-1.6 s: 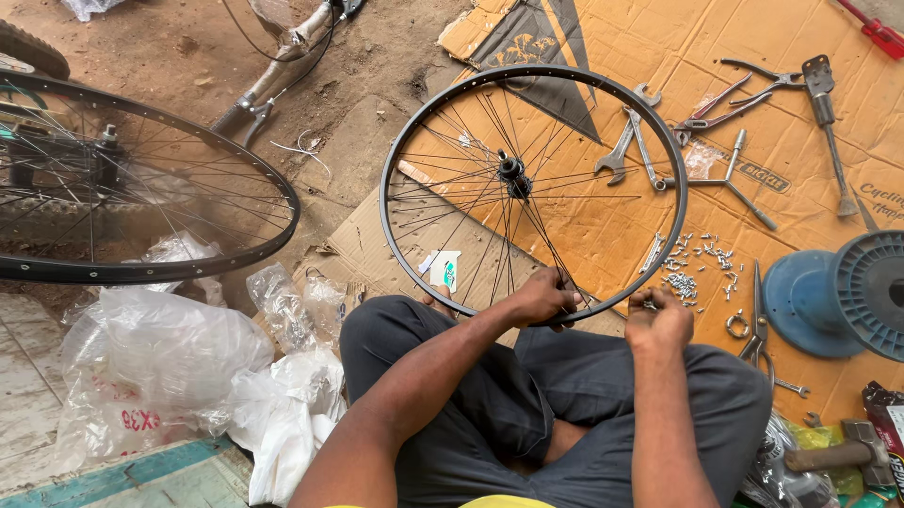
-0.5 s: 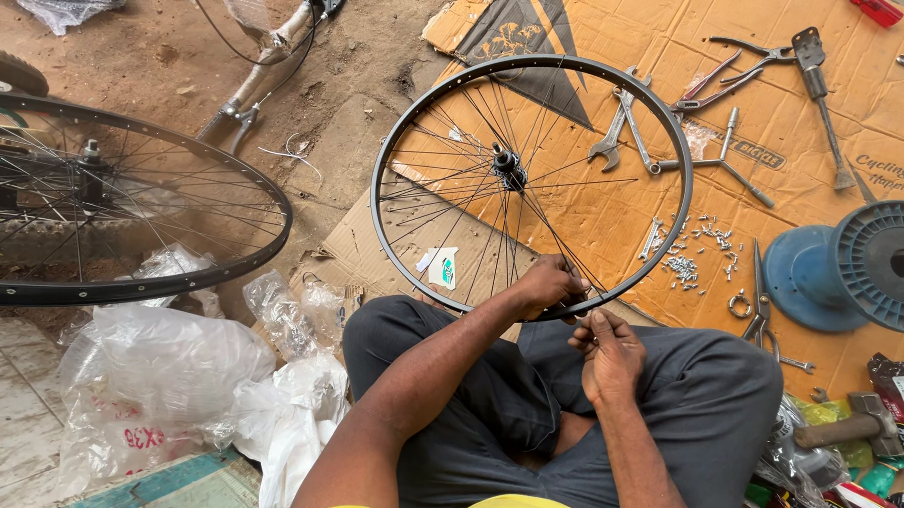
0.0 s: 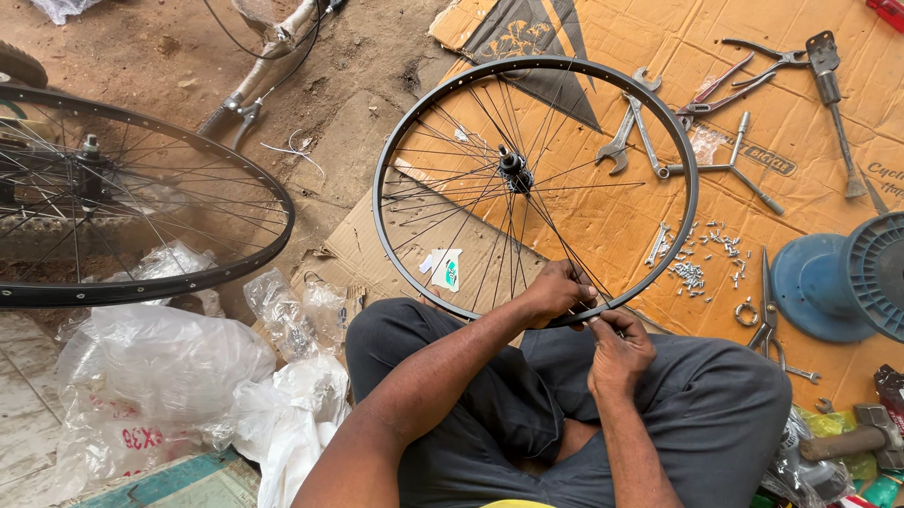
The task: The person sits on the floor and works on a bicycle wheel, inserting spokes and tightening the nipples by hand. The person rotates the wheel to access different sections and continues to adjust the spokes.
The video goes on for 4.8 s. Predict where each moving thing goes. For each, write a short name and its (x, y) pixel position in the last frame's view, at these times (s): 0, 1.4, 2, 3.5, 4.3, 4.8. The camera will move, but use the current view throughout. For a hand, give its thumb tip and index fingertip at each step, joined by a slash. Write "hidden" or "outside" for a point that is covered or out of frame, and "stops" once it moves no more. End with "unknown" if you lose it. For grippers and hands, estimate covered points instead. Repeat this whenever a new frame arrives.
black spoked bicycle wheel: (534, 190) (531, 194) (526, 194) (533, 206) (530, 213) (537, 209)
left hand: (595, 287)/(585, 287) (586, 308)/(582, 302) (595, 313)/(584, 316) (586, 319)/(571, 327) (588, 322)/(569, 322) (579, 305)/(578, 293)
right hand: (593, 317)/(603, 314) (585, 319)/(590, 315) (584, 322)/(586, 319) (667, 306)/(669, 292) (646, 297)/(647, 299) (613, 301)/(615, 299)

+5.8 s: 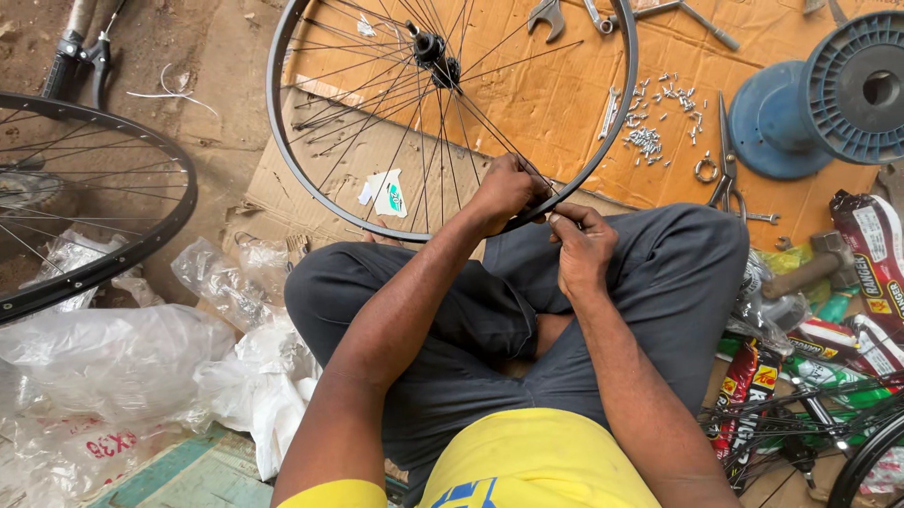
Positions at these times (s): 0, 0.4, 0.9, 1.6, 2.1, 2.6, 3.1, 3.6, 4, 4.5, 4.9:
black spoked bicycle wheel: (451, 85) (457, 82) (453, 86) (453, 91) (449, 86) (454, 88) (466, 84) (467, 78) (469, 86) (464, 78) (456, 96)
left hand: (543, 181)/(540, 186) (551, 185)/(546, 193) (550, 186)/(548, 195) (550, 186)/(547, 195) (544, 183)/(524, 185) (557, 191)/(546, 196) (557, 177)/(539, 193) (567, 185)/(558, 195) (560, 175)/(541, 187) (564, 182)/(555, 190) (553, 194)/(543, 217)
right hand: (554, 217)/(557, 209) (553, 211)/(560, 209) (552, 208)/(560, 206) (555, 208)/(563, 203) (553, 202)/(557, 195) (552, 204)/(554, 203) (562, 200)/(564, 198) (566, 204)/(566, 197) (568, 201)/(569, 194) (567, 198)/(569, 192) (604, 185)/(604, 184)

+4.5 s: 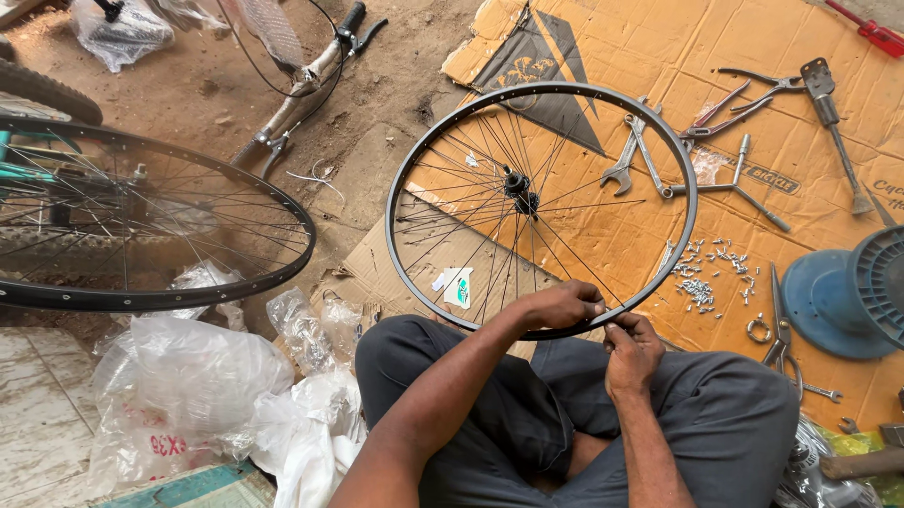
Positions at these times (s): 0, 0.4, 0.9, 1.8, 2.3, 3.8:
black spoked bicycle wheel: (541, 210) (531, 221) (534, 223) (522, 210) (518, 208) (541, 225)
left hand: (609, 310)/(600, 317) (598, 317)/(585, 336) (536, 345)/(520, 342) (555, 280)/(543, 284) (553, 285)/(537, 285) (603, 320)/(591, 322)
right hand: (610, 326)/(613, 321) (645, 323)/(646, 322) (577, 341)/(582, 340) (568, 247)/(563, 254) (538, 193)/(536, 202) (657, 352)/(651, 346)

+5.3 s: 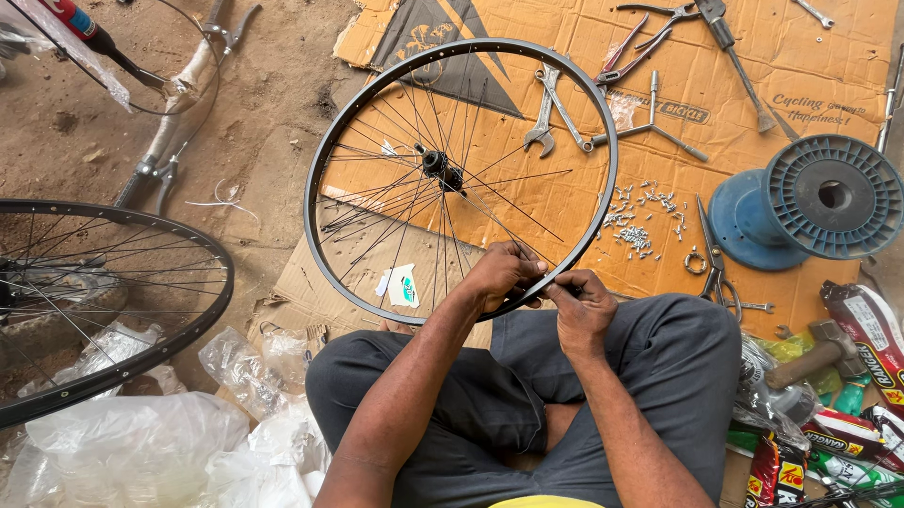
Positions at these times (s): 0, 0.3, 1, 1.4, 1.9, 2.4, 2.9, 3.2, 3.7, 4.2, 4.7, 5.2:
black spoked bicycle wheel: (460, 182) (461, 180) (457, 182) (459, 182) (462, 178) (461, 184) (459, 174) (459, 177) (454, 182) (452, 180) (474, 179) (486, 184)
left hand: (543, 262)/(536, 265) (543, 258)/(538, 263) (532, 247)/(523, 250) (543, 267)/(532, 275) (546, 270)/(538, 282) (540, 267)/(530, 274) (546, 268)/(537, 276) (545, 268)/(540, 273) (543, 262)/(530, 276) (523, 280)/(534, 255) (493, 307)/(494, 291) (504, 304)/(494, 289)
right hand: (550, 284)/(558, 282) (551, 286)/(555, 283) (546, 282)/(551, 277) (543, 288)/(549, 281) (543, 289)/(547, 281) (543, 288)/(547, 281) (543, 287)/(546, 279) (545, 287)/(549, 279) (560, 282)/(566, 277) (413, 308)/(420, 283) (493, 358)/(499, 353) (615, 255)/(622, 250)

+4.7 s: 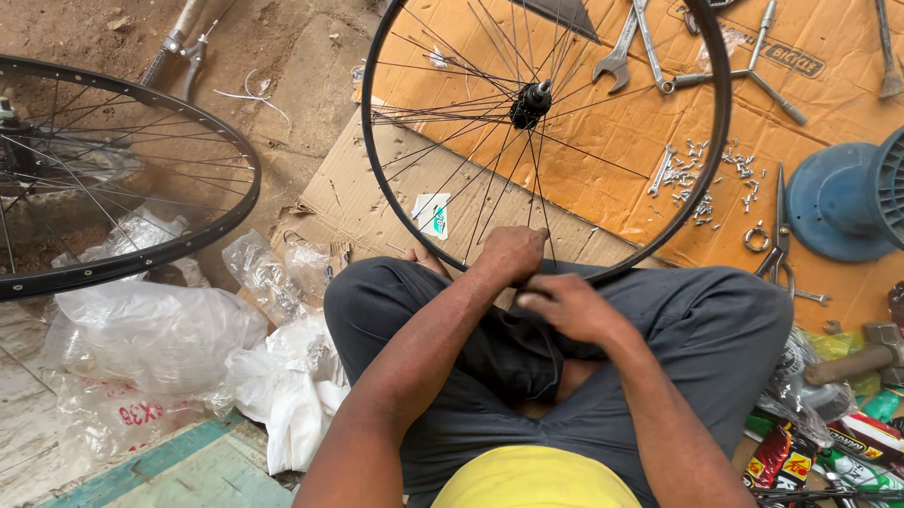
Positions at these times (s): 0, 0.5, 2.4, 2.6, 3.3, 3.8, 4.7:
black spoked bicycle wheel: (544, 106) (557, 114) (521, 109) (533, 96) (524, 112) (533, 121) (529, 107)
left hand: (536, 252)/(539, 234) (549, 250)/(541, 232) outside outside (576, 235)/(578, 245) (586, 223)/(577, 226) (588, 202)/(575, 206)
right hand: (528, 303)/(533, 299) (683, 218)/(692, 214) (550, 231)/(557, 248) (550, 227)/(558, 242) (619, 217)/(621, 206) (683, 233)/(688, 221) (593, 245)/(600, 244)

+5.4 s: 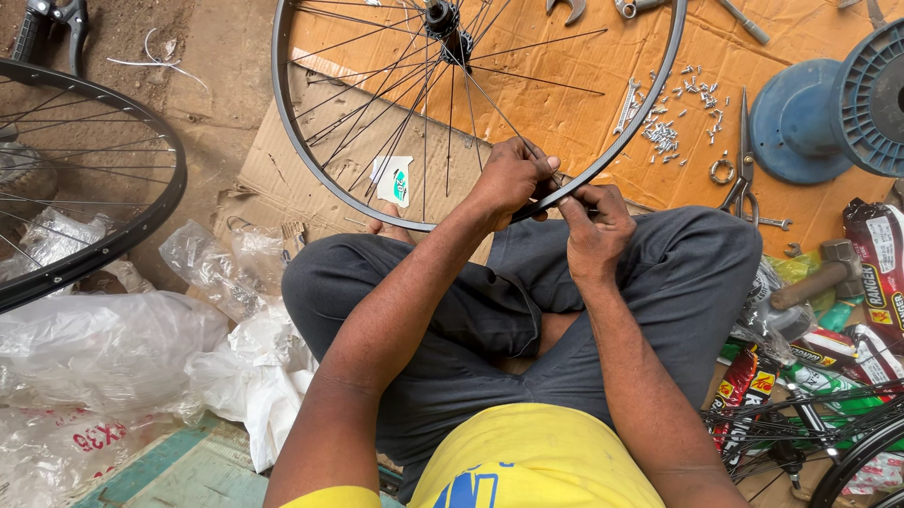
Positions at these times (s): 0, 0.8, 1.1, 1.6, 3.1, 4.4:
left hand: (556, 152)/(543, 163) (554, 156)/(544, 168) (553, 154)/(543, 164) (561, 172)/(535, 175) (566, 176)/(554, 191) (551, 186)/(541, 201)
right hand: (563, 197)/(570, 198) (566, 199)/(572, 202) (567, 199)/(574, 200) (560, 200)/(569, 191) (566, 197)/(570, 192) (620, 183)/(619, 174)

